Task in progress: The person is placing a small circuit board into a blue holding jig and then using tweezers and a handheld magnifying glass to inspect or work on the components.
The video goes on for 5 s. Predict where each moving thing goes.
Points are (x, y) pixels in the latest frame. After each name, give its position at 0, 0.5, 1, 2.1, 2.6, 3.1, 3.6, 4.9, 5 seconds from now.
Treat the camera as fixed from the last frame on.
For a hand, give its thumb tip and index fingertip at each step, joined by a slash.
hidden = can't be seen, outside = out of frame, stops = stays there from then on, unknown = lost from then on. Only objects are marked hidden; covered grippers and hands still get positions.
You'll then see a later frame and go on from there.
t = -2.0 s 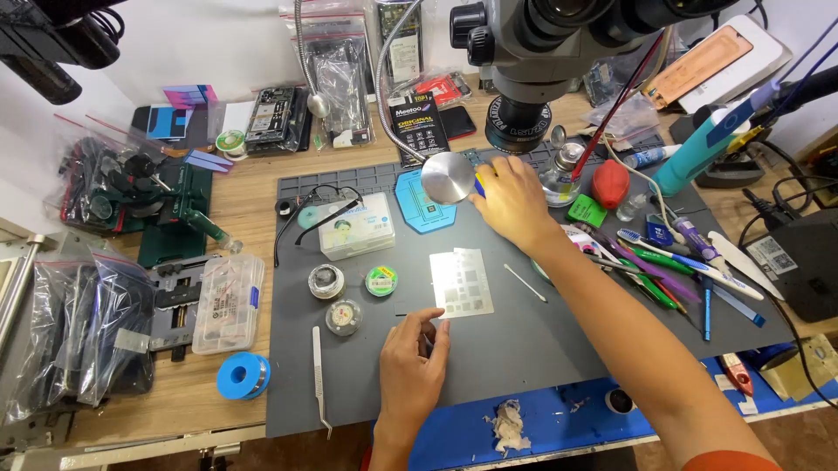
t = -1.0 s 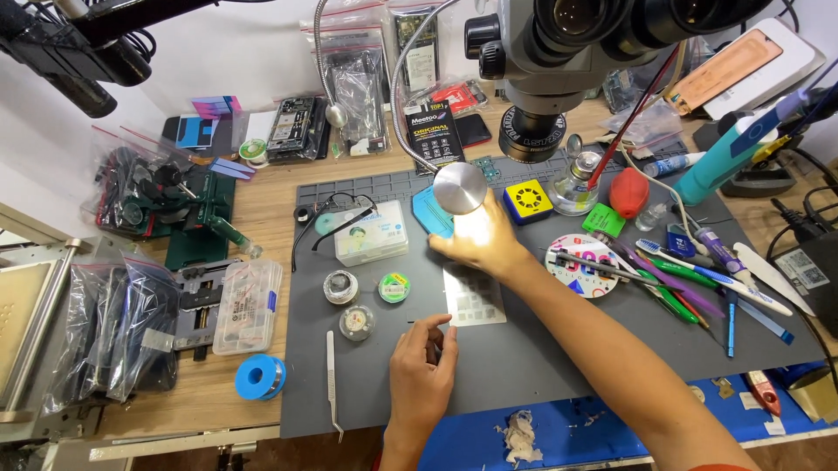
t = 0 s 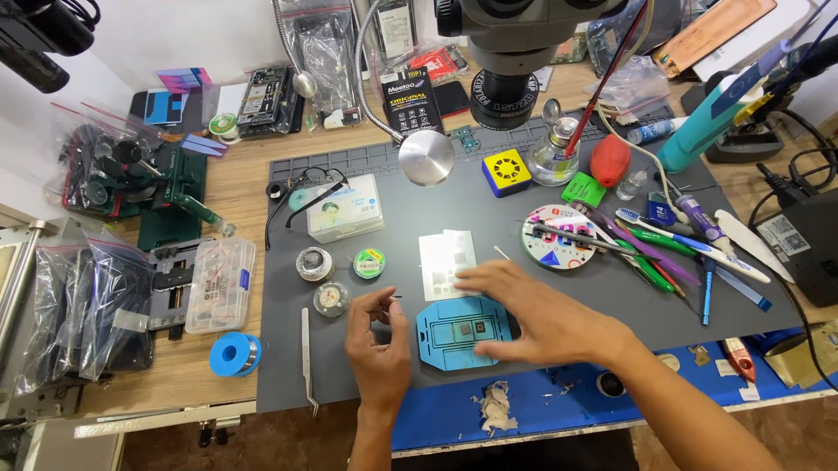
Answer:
blue octagonal holding jig: (462, 332) (462, 334) (467, 333) (463, 302) (463, 305) (458, 296) stops
thin metal reballing stencil: (448, 266) (449, 264) (443, 202) (424, 202) stops
green phone circuit board: (465, 139) (465, 139) (465, 139) (463, 136) (467, 136) (458, 279) (420, 292) stops
small black chip: (479, 326) (479, 326) (479, 326) (479, 326) (479, 326) (479, 326) (479, 326) (474, 287) (474, 287)
left hand: (393, 306)/(393, 290) (394, 306)/(393, 290) (475, 362)/(445, 298) (471, 337)/(438, 279) (467, 336)/(439, 282) (455, 313)/(434, 279) (403, 310)/(395, 288) (404, 314)/(398, 296) (405, 314)/(398, 295)
right hand: (476, 354)/(453, 288) (457, 282)/(455, 219) (465, 197)/(462, 186) (465, 144)/(483, 123) (472, 141)/(477, 128) (494, 295)/(508, 283) (508, 296)/(505, 281) (479, 295)/(479, 288) (478, 294)/(478, 288)

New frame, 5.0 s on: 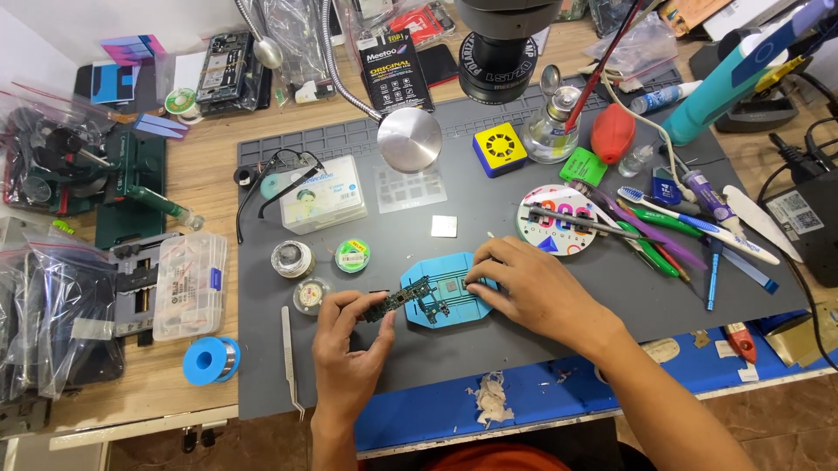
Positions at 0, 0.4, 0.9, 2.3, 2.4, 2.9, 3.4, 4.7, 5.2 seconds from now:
green phone circuit board: (407, 297) (407, 298) (407, 297) (405, 296) (407, 297) (420, 298) (443, 290) (453, 287) (453, 288)
small black chip: (466, 285) (466, 285) (464, 285) (466, 288) (466, 288) (466, 288) (466, 288) (508, 272) (499, 275)
small grey square chip: (452, 287) (452, 287) (452, 287) (461, 269) (465, 262) (464, 261) (464, 261) hidden hidden
left hand: (392, 315)/(384, 295) (392, 316)/(385, 296) (393, 317)/(385, 295) (391, 317)/(381, 295) (392, 316)/(385, 297) (401, 318)/(392, 292) (416, 311)/(412, 285) (430, 298)/(442, 291) (434, 302)/(434, 284)
right hand: (470, 289)/(471, 282) (473, 294)/(470, 283) (471, 291)/(472, 285) (465, 271)/(468, 271) (467, 264)/(472, 265) (481, 281)/(477, 284) (483, 285)/(478, 277) (518, 274)/(516, 274) (508, 278)/(504, 274)

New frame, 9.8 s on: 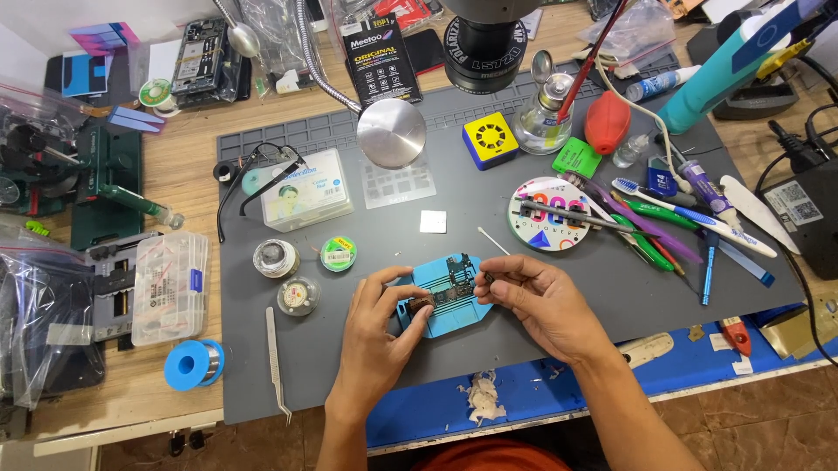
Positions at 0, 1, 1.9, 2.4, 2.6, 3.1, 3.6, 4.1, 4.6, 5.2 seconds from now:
small black chip: (488, 277) (486, 279) (485, 279) (485, 281) (483, 285) (488, 283) (484, 281) (480, 285) (432, 306) (435, 307)
right hand: (494, 287)/(481, 267) (491, 288)/(478, 271) (493, 286)/(478, 270) (492, 287)/(477, 272) (489, 292)/(476, 276) (495, 288)/(479, 276) (492, 286)/(480, 275) (486, 289)/(475, 278) (442, 316)/(432, 297) (447, 311)/(434, 296)

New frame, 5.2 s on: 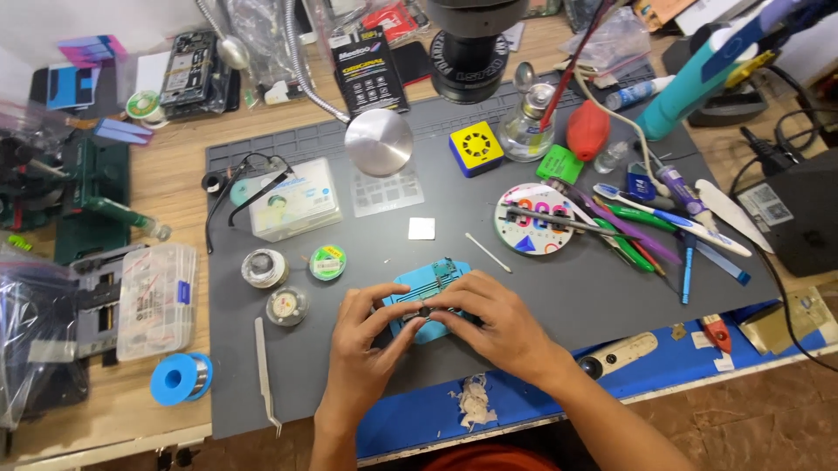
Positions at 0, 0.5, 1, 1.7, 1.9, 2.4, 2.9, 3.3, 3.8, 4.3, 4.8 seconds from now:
green phone circuit board: (432, 289) (443, 295) (442, 295) (440, 297) (437, 298) (432, 298) (421, 302) stops
small black chip: (424, 311) (426, 309) (421, 306) (418, 309) (415, 309) (408, 306) stops
flux syringe with purple label: (683, 192) (683, 192) (682, 184) (674, 181) (717, 193) (532, 257) (460, 265) (456, 268) stops
left hand: (421, 319)/(420, 303) (420, 318)/(420, 304) (416, 315)/(414, 303) (413, 319)/(413, 305) (411, 321)/(409, 306) (403, 317)/(401, 304) stops
right hand: (436, 315)/(423, 301) (465, 305)/(461, 299) (710, 195)/(713, 182) (671, 185)/(674, 164) (723, 205)/(722, 168) (605, 226)/(545, 292) (477, 239)/(471, 295) (465, 244)/(467, 296) (457, 247)/(466, 296) (458, 245)/(467, 295) (463, 244)/(469, 294)

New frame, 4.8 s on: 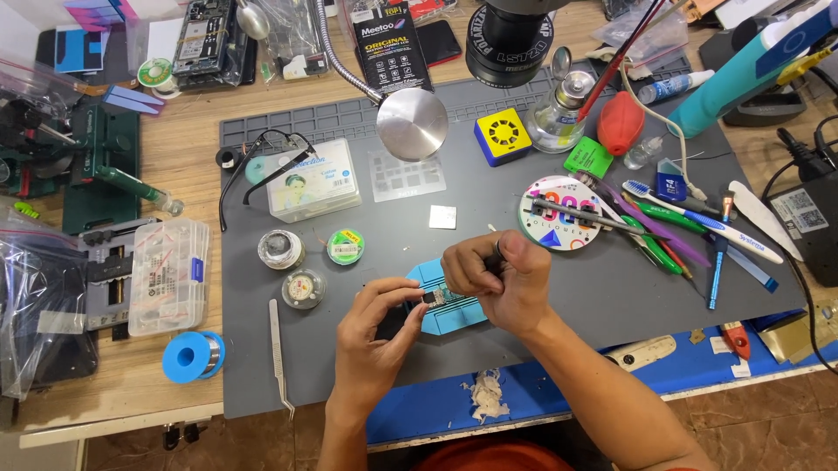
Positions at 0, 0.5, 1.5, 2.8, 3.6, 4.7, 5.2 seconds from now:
green phone circuit board: (444, 294) (446, 294) (467, 286) (444, 294) stops
small black chip: (428, 297) (429, 298) (441, 296) (451, 291) stops
flux syringe with purple label: (488, 262) (501, 256) (718, 184) (724, 195) stops
left hand: (424, 308)/(421, 295) (423, 308)/(422, 294) (435, 307)/(435, 293) (436, 300)/(430, 278) stops
right hand: (501, 238)/(498, 290) (523, 231)/(509, 284) (703, 187)/(709, 166) (460, 295)/(452, 285) (455, 297)/(450, 289) (455, 296)/(450, 289) (461, 293)/(452, 287)

